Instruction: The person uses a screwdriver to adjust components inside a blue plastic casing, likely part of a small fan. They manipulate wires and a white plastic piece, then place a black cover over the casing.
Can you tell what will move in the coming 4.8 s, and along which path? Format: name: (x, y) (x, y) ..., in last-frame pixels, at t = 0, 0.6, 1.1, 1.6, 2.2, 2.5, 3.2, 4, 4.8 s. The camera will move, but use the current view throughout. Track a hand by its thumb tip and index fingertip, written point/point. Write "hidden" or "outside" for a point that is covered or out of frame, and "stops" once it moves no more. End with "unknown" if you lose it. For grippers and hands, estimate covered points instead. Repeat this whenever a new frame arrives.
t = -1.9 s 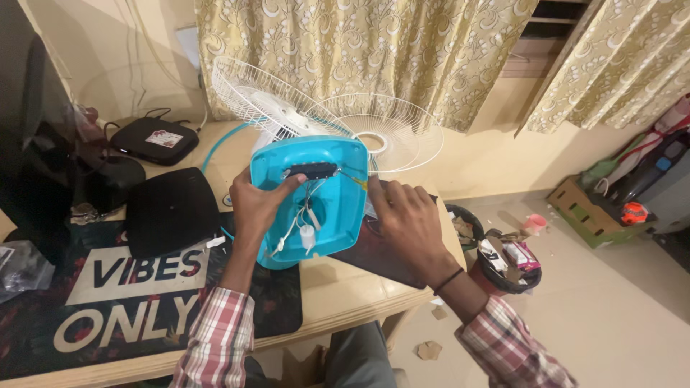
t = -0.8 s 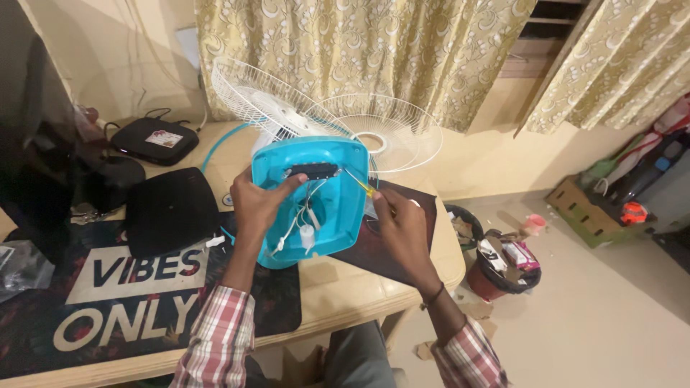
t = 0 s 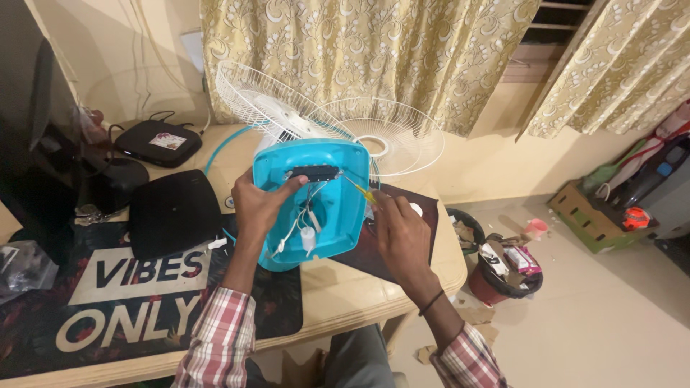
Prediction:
yellow-handled screwdriver: (369, 196) (366, 193) (365, 187) (366, 189) (371, 197) (371, 188) (364, 194) (367, 204) (413, 222)
right hand: (377, 209)/(374, 192) (379, 212)/(369, 188) (377, 216)/(369, 182) (363, 200)/(371, 200) (377, 202)/(376, 195) (387, 208)/(378, 181) (362, 203)/(375, 208) (373, 199)/(356, 212) (413, 233)/(413, 230)

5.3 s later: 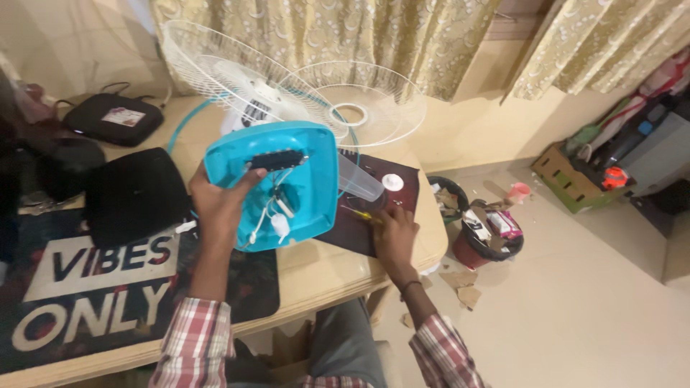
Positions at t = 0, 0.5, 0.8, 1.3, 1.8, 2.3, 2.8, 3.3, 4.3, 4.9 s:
table fan with blue plastic base: (274, 184) (275, 185) (275, 185) (269, 183) (276, 185) (279, 186) (284, 186) (286, 187) (293, 190) (297, 202)
left hand: (262, 172)/(244, 153) (263, 173)/(245, 154) (264, 177)/(246, 158) (257, 172)/(239, 154) (264, 178)/(246, 161) (266, 176)/(245, 158) (269, 175)/(247, 155) (267, 175)/(247, 153) (270, 179)/(249, 154) (280, 199)/(260, 179)
right hand: (374, 223)/(374, 215) (397, 212)/(399, 203) (402, 192)/(404, 187) (373, 193)/(375, 193) (368, 171)/(361, 163) (367, 175)/(362, 172) (351, 186)/(351, 181) (264, 177)/(265, 168) (262, 180)/(259, 175) (309, 201)/(307, 186)

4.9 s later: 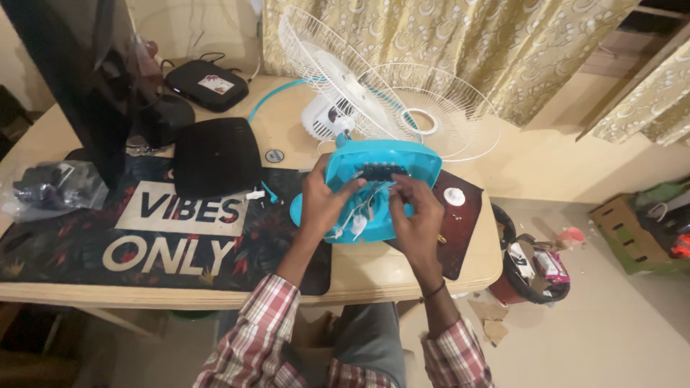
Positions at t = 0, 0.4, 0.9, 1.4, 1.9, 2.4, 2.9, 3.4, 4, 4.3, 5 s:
table fan with blue plastic base: (377, 190) (361, 187) (361, 197) (363, 197) (367, 193) (366, 195) (367, 195) (359, 196) stops
left hand: (363, 183)/(348, 161) (345, 176)/(328, 156) (345, 190)/(327, 173) (347, 193)/(330, 175) (353, 186)/(337, 169) (352, 189)/(338, 173) (355, 189)/(332, 170) (300, 208)/(281, 189) (265, 208)/(263, 203) (266, 206)/(263, 202) (346, 202)/(339, 189)
right hand: (393, 191)/(395, 177) (415, 209)/(415, 203) (429, 215)/(426, 209) (419, 206)/(419, 203) (450, 184)/(449, 183) (455, 178)/(451, 177) (363, 188)/(389, 149) (355, 182)/(382, 149) (356, 181)/(383, 150) (360, 180)/(381, 150) (366, 177)/(378, 148)

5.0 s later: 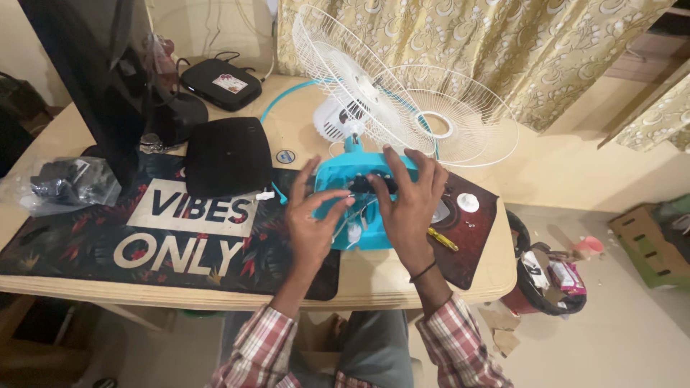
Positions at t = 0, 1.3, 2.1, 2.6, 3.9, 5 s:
table fan with blue plastic base: (365, 199) (371, 202) (373, 200) (379, 194) (395, 169) (399, 170)
left hand: (352, 204)/(346, 191) (362, 212)/(357, 210) (361, 194)/(337, 163) (361, 181)/(341, 162) (372, 143)/(355, 113) (377, 148)/(366, 118)
right hand: (374, 179)/(387, 150) (369, 217)/(370, 210) (394, 214)/(396, 212) (411, 209)/(403, 207) (386, 145)/(384, 140) (381, 152)/(385, 145)

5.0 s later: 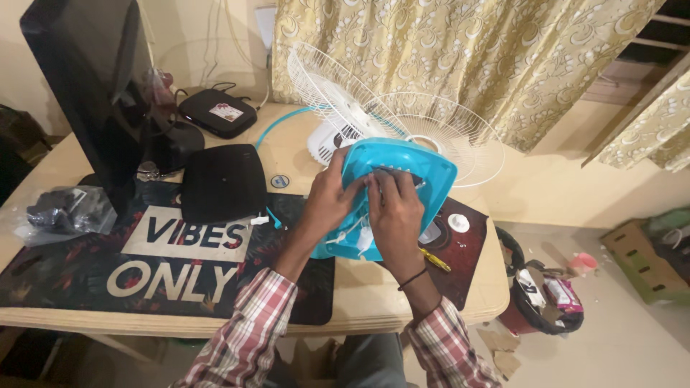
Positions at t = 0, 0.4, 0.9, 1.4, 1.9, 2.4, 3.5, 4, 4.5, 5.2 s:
yellow-handled screwdriver: (428, 255) (428, 255) (428, 255) (428, 255) (428, 255) (430, 249) (417, 215) (400, 207) (397, 205) (391, 205)
right hand: (371, 181)/(375, 174) (370, 177)/(380, 173) (366, 176)/(375, 180) (362, 179)/(386, 174) (455, 219)/(462, 223) (435, 257)/(442, 251) (422, 237)/(430, 220) (403, 227)/(408, 210) (403, 225)/(406, 207) (390, 221)/(400, 213)

